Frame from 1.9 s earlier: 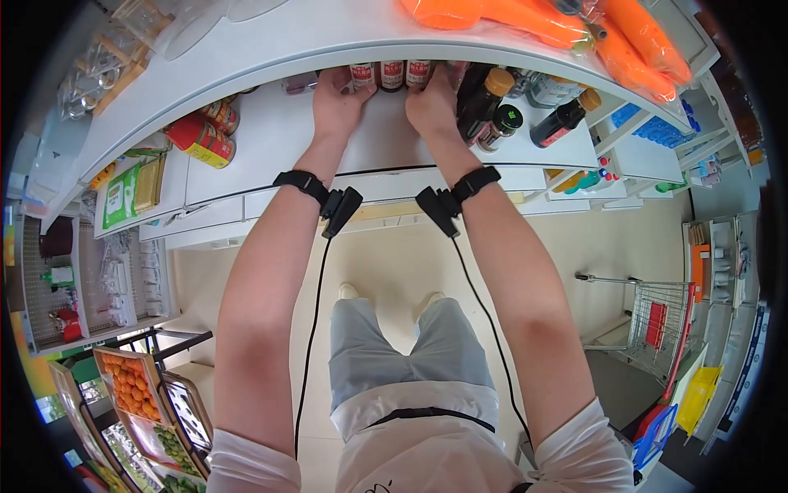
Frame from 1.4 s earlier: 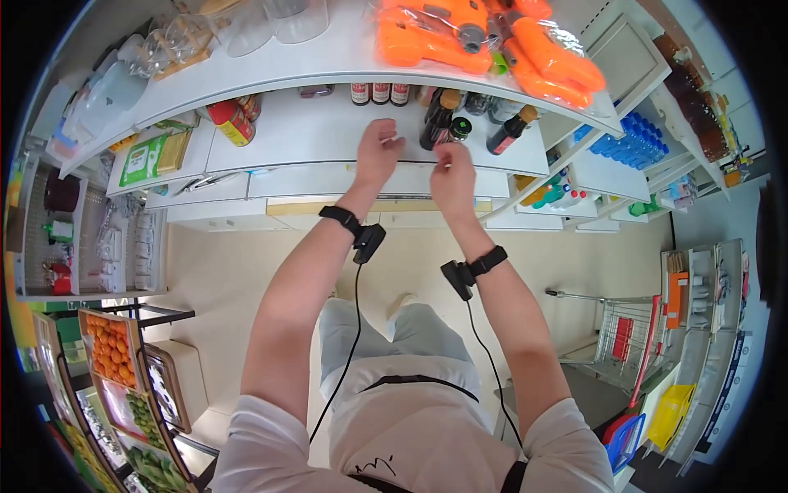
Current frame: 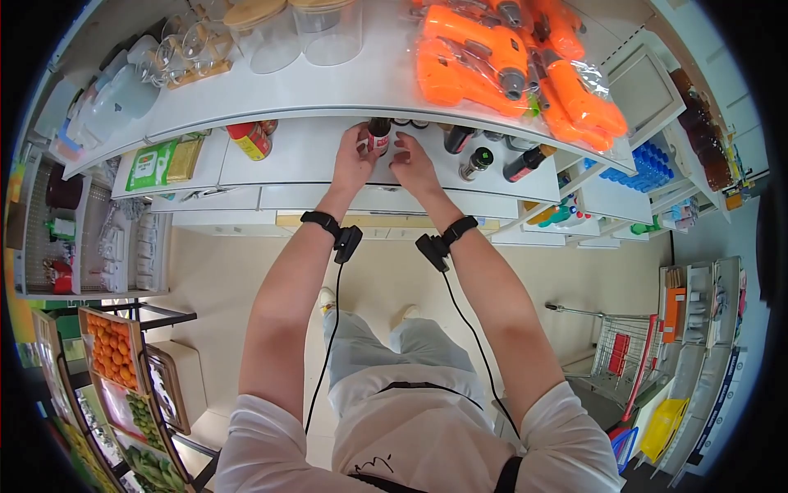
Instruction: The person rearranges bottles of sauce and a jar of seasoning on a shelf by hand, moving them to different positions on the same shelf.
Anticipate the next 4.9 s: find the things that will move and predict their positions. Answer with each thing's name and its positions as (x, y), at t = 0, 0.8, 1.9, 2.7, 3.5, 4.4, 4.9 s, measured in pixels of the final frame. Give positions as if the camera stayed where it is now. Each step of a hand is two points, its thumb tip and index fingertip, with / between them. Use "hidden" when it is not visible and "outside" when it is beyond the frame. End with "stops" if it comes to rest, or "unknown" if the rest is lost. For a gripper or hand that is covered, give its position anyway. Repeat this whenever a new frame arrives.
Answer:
dark sauce bottle with red and white label: (379, 137) (384, 120) (382, 129) stops
dark sauce bottle with red and white label: (459, 138) (459, 138) (458, 141) (420, 136) (412, 136) (404, 129) (404, 130)
left hand: (375, 150)/(365, 122) (375, 136)/(374, 125) (446, 148)/(447, 128) (415, 162)/(408, 135) (404, 164)/(399, 138) (400, 164)/(395, 134) (390, 159)/(381, 139)
right hand: (392, 162)/(394, 138) (383, 138)/(394, 130) (463, 126)/(468, 116) (417, 143)/(424, 126) (409, 143)/(423, 128) (403, 136)/(411, 130) (400, 139)/(412, 126)

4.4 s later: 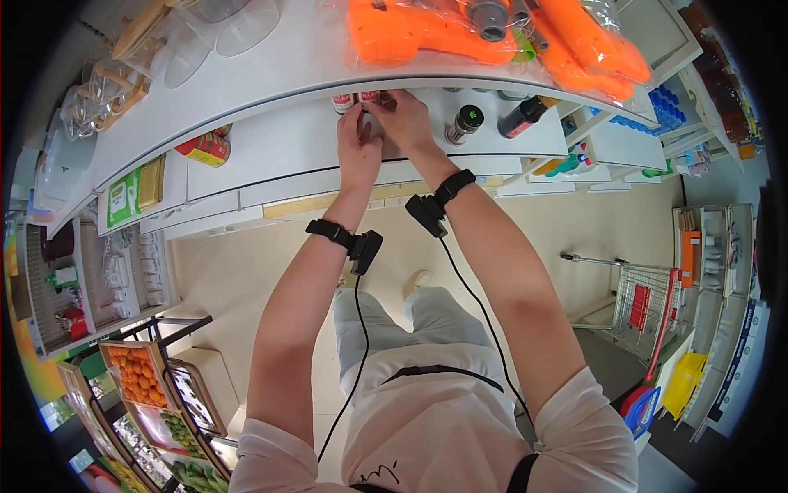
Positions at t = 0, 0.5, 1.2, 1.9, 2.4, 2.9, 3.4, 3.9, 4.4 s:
dark sauce bottle with red and white label: (521, 117) (521, 117) (521, 117) (521, 117) (511, 112) (443, 99) (415, 100) (409, 100) (402, 100)
seasoning jar with black and green lid: (464, 123) (464, 123) (464, 123) (464, 123) (454, 125) (433, 131) stops
left hand: (372, 137)/(360, 104) (360, 133)/(347, 112) (347, 106)/(334, 102) (440, 149)/(426, 126) (464, 139)/(447, 115) (439, 151)/(423, 127) stops
right hand: (369, 105)/(379, 96) (367, 108)/(380, 90) (363, 105)/(376, 89) (531, 151)/(543, 141) (500, 118)/(515, 107) (437, 107)/(440, 93) (418, 106)/(420, 95) (410, 102)/(408, 92) (403, 103)/(403, 92)

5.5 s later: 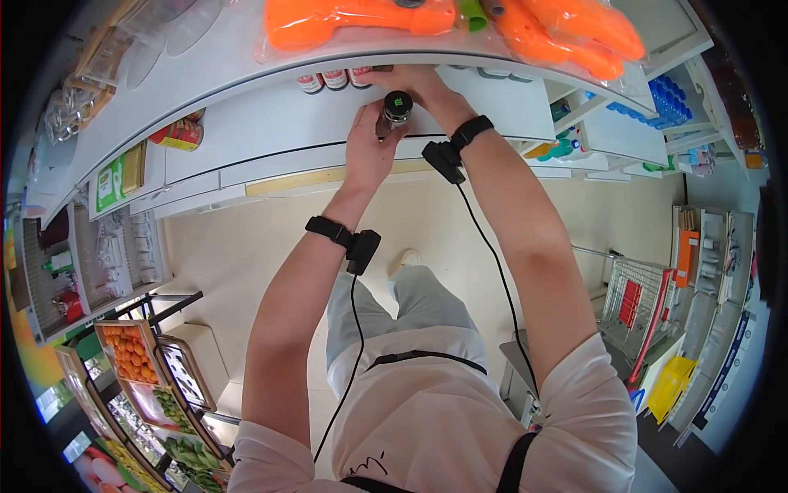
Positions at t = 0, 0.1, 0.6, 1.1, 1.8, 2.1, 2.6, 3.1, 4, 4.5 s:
seasoning jar with black and green lid: (394, 112) (394, 113) (397, 103) (406, 95) (400, 62) (402, 61) (400, 58) (402, 60) (407, 67) (401, 62)
left hand: (404, 129)/(391, 103) (403, 130)/(390, 104) (401, 126)/(388, 106) (377, 128)/(375, 108) (365, 134)/(369, 111) stops
right hand: (361, 81)/(368, 64) (365, 83)/(369, 67) (417, 117)/(415, 97) (405, 122)/(416, 97) (386, 85)/(413, 67) (386, 82)/(414, 63) (384, 82)/(410, 60) (389, 80)/(412, 57) (395, 86)/(422, 48) (390, 81)/(416, 46)

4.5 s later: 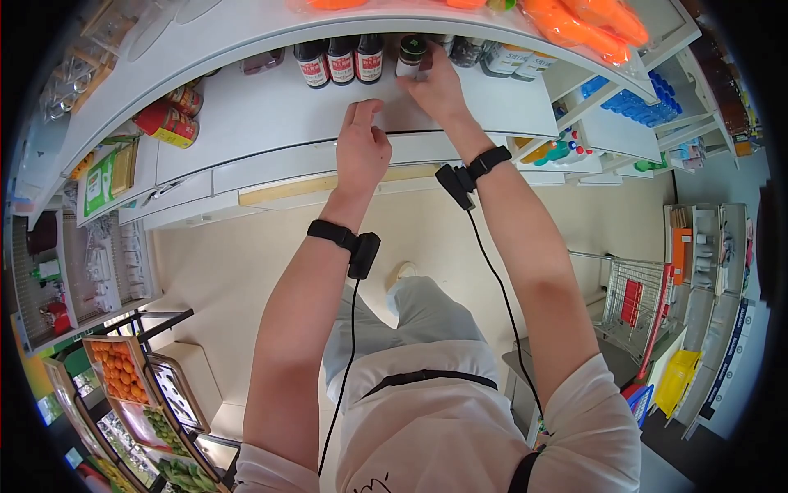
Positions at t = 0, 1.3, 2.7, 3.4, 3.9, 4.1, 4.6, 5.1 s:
right hand: (399, 75)/(425, 42) (361, 77)/(377, 66) (398, 64)/(424, 42) (398, 74)/(421, 53) (472, 306)/(484, 286) (480, 354)/(495, 338) (443, 424)/(460, 413) (448, 440)/(464, 423)

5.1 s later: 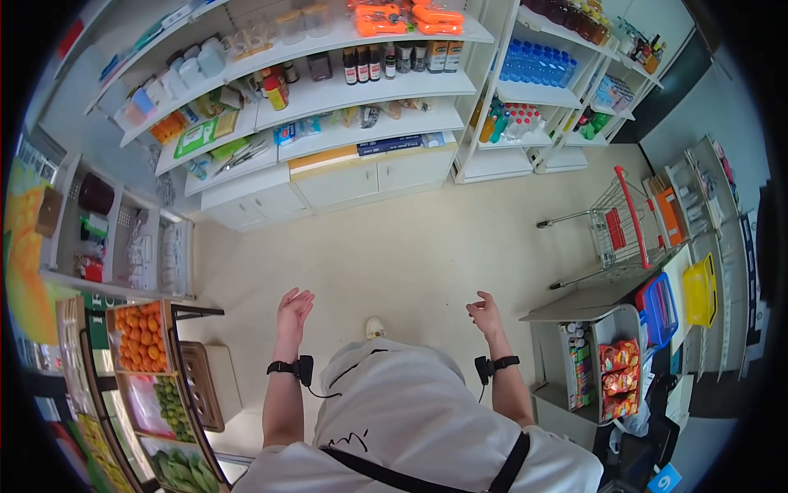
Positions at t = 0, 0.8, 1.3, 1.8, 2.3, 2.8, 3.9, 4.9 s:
left hand: (302, 300)/(299, 289) (319, 387)/(315, 375) (267, 398)/(266, 387) (254, 405)/(256, 396) (258, 396)/(261, 385) (262, 393)/(264, 383) (258, 397)/(260, 388) (276, 379)/(280, 374)
right hand: (470, 307)/(480, 293) (477, 374)/(482, 360) (428, 381)/(436, 363) (412, 408)/(423, 391) (420, 401)/(431, 384) (423, 401)/(433, 384) (412, 404)/(420, 388) (434, 389)/(427, 386)

